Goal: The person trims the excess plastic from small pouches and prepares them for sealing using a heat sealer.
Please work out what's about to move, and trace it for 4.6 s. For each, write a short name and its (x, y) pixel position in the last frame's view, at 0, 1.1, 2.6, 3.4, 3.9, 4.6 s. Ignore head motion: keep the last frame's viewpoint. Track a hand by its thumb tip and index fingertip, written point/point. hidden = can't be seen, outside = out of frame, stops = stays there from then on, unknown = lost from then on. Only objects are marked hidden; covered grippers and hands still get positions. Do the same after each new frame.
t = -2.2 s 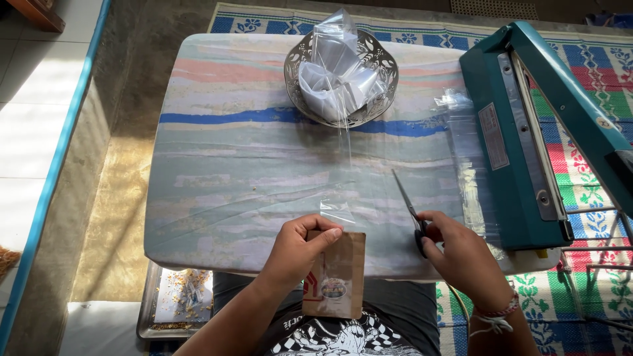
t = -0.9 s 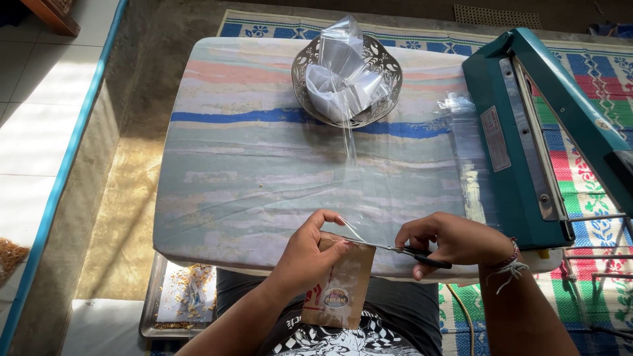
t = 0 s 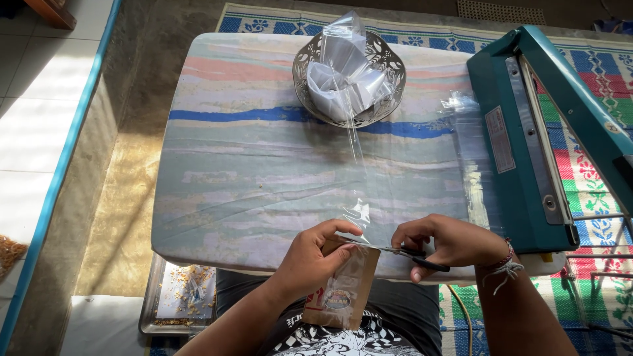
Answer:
black-handled scissors: (398, 252) (393, 253) (391, 257) (388, 258) stops
left hand: (354, 249)/(362, 236) (355, 251)/(361, 245) (362, 255)/(366, 249) (366, 258)/(367, 249) (368, 259)/(367, 250) (369, 262)/(369, 252)
right hand: (411, 282)/(396, 258) (406, 284)/(388, 260) (403, 286)/(388, 264) (391, 294)/(384, 267) (390, 294)/(387, 268) (389, 296)/(377, 267)

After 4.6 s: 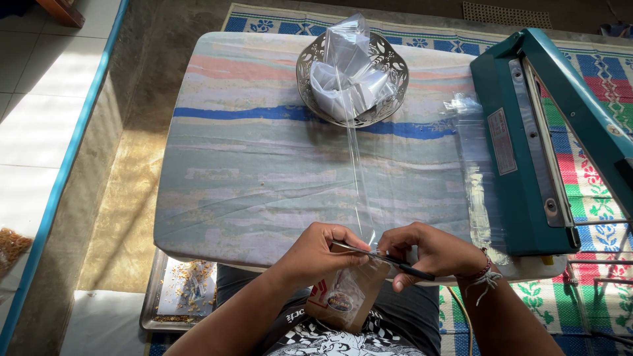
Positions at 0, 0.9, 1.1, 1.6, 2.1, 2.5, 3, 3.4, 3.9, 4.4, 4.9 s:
black-handled scissors: (386, 258) (383, 259) (382, 259) (389, 257) (409, 212) (394, 215) (401, 206) stops
brown cardboard card with sticker: (347, 291) (346, 291) (347, 291) (348, 289) (342, 263) (348, 256) (356, 237) (327, 232) (325, 238) stops
long clear plastic tubing: (357, 173) (355, 173) (355, 173) (354, 172) (345, 163) (346, 158) (339, 149) (333, 146) (334, 149) (334, 150) (338, 151)
cut clear plastic pouch: hidden hidden hidden hidden hidden hidden (396, 237) (474, 280) (491, 162) (478, 140) (480, 149)
left hand: (369, 261)/(369, 251) (368, 260)/(368, 252) (369, 260)/(369, 250) (371, 255)/(374, 248) (351, 224)/(351, 212) (342, 219)/(344, 209) (328, 203)/(338, 191) (298, 197)/(308, 187) (300, 204)/(310, 193) (300, 207)/(312, 196) (303, 207)/(315, 196)
right hand: (388, 295)/(377, 266) (384, 294)/(374, 266) (385, 293)/(380, 262) (384, 292)/(381, 250) (398, 236)/(421, 211) (398, 250)/(404, 213) (403, 228)/(389, 222) (488, 298)/(486, 313) (493, 160)/(502, 163) (481, 137)/(476, 134) (473, 174)/(467, 154)

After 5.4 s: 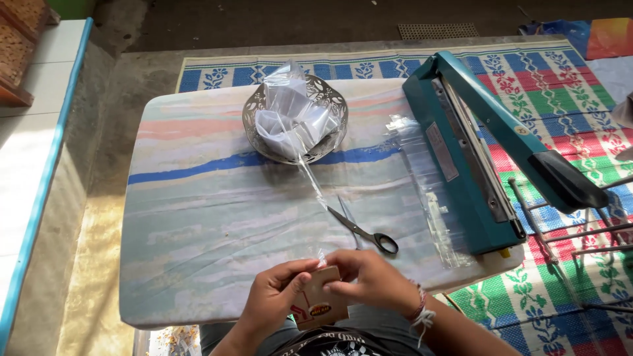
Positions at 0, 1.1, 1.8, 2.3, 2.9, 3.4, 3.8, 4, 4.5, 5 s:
brown cardboard card with sticker: (318, 297) (361, 247) (360, 248) stops
long clear plastic tubing: (315, 190) (268, 186) (274, 187) (283, 191) (279, 192) (238, 197) (265, 196) (267, 189) (267, 189) (265, 173)
left hand: (309, 276)/(317, 264) (250, 260)/(266, 253) (235, 257)/(244, 245) (246, 256)/(252, 238) (258, 265)/(264, 268) (181, 267)/(177, 273) (251, 266)/(262, 270) (272, 274)/(273, 254) (258, 125)/(246, 117) (270, 118)/(261, 132)
right hand: (328, 289)/(318, 273) (375, 229)/(370, 224) (373, 230)/(369, 227) (373, 231)/(370, 227) (373, 233)/(369, 227) stops

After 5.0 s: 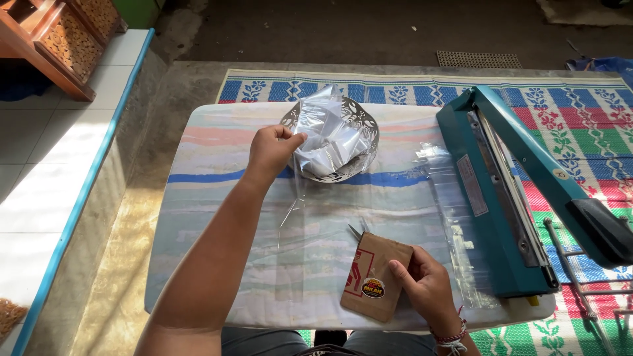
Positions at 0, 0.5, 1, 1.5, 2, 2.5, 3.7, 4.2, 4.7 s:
brown cardboard card with sticker: (377, 277) (377, 277) (376, 277) (358, 293) (336, 290) (333, 279) (357, 250) (343, 267) (338, 274)
long clear plastic tubing: (294, 188) (301, 189) (310, 201) (319, 205) (317, 211) (329, 205) (353, 204) (335, 212) (333, 213)
left hand: (305, 135)/(294, 148) (303, 179)/(301, 185) (313, 215)/(316, 223) (335, 223)/(331, 225) (323, 227)/(306, 198) (325, 249)/(314, 212) (352, 323)/(357, 329) (333, 278)/(352, 278) (314, 259)/(347, 270)
right hand: (392, 263)/(391, 255) (392, 263)/(391, 257) (393, 263)/(391, 257) (365, 267)/(350, 265) (341, 262)/(326, 260) (344, 256)/(343, 265) (373, 232)/(369, 231) (358, 264)/(349, 258) (343, 283)/(345, 255)

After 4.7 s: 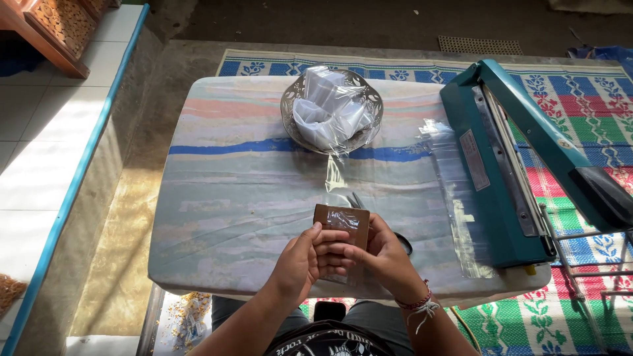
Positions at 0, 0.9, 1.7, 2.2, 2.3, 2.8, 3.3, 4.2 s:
black-handled scissors: (358, 203) (358, 203) (358, 203) (358, 203) (358, 203) (358, 203) (358, 203) (406, 242)
brown cardboard card with sticker: (340, 240) (337, 256) (333, 267) (336, 269) (336, 269) (337, 270) (335, 270) (330, 285)
left hand: (317, 224)/(349, 236) (336, 227)/(336, 215) (339, 228)/(331, 233) (341, 230)/(342, 232) (340, 228)/(339, 234) (339, 225)/(338, 235) (339, 230)/(337, 236) (337, 242)/(337, 247)
right hand: (346, 248)/(347, 223) (352, 238)/(345, 227) (350, 234)/(344, 234) (354, 231)/(349, 240) (355, 231)/(350, 241) (355, 230)/(354, 242) (370, 236)/(371, 240) (431, 276)/(419, 255)

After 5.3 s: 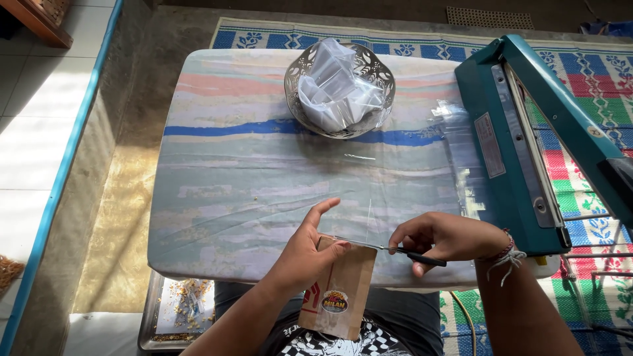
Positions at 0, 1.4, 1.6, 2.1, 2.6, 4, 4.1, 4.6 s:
black-handled scissors: (392, 249) (387, 258) (383, 258) (372, 259) (364, 255) (403, 212) stops
brown cardboard card with sticker: (337, 289) (336, 293) (336, 294) (335, 296) (335, 298) (359, 240) (358, 239) (351, 243)
long clear plastic tubing: (358, 180) (361, 182) (361, 182) (362, 182) (359, 181) (345, 159) (344, 161) (341, 162)
cut clear plastic pouch: hidden hidden hidden hidden hidden (366, 231) (374, 233) (484, 269)
left hand: (346, 248)/(341, 207) (348, 252)/(356, 246) (351, 253)/(358, 247) (353, 255)/(356, 249) (358, 256)/(359, 246) (333, 222)/(341, 207) (336, 218)/(344, 207) (325, 212)/(331, 208)
right hand: (410, 275)/(390, 253) (399, 284)/(379, 260) (394, 286)/(375, 264) (382, 284)/(365, 263) (374, 279)/(363, 261) (382, 240)/(377, 217) (397, 237)/(389, 224) (476, 269)/(472, 263)

